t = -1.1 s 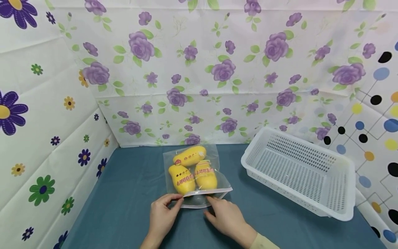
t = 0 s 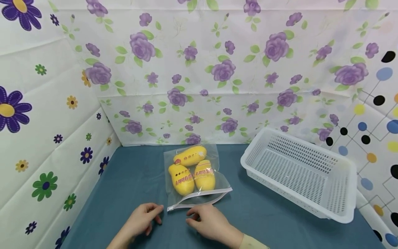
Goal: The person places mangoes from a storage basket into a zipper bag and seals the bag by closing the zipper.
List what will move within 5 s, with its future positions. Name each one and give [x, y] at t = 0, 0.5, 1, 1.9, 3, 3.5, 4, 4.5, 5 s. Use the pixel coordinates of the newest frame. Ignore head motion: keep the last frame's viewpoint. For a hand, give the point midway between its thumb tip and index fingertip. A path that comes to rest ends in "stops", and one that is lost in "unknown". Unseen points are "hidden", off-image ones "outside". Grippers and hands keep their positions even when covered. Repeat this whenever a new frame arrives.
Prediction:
left hand: [162, 207] [169, 207] [170, 202] [172, 201] [173, 201] [170, 201] [165, 199] [163, 197] [161, 197]
right hand: [184, 217] [182, 216] [180, 211] [174, 202] [179, 200] [182, 199] [188, 197] [194, 195] [199, 197]

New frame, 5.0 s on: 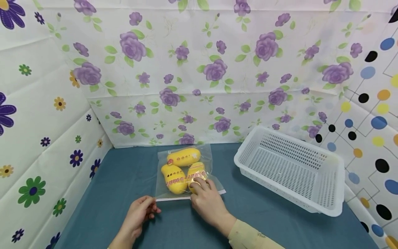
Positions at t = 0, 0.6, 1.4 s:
right hand: [193, 196] [202, 196] [211, 194]

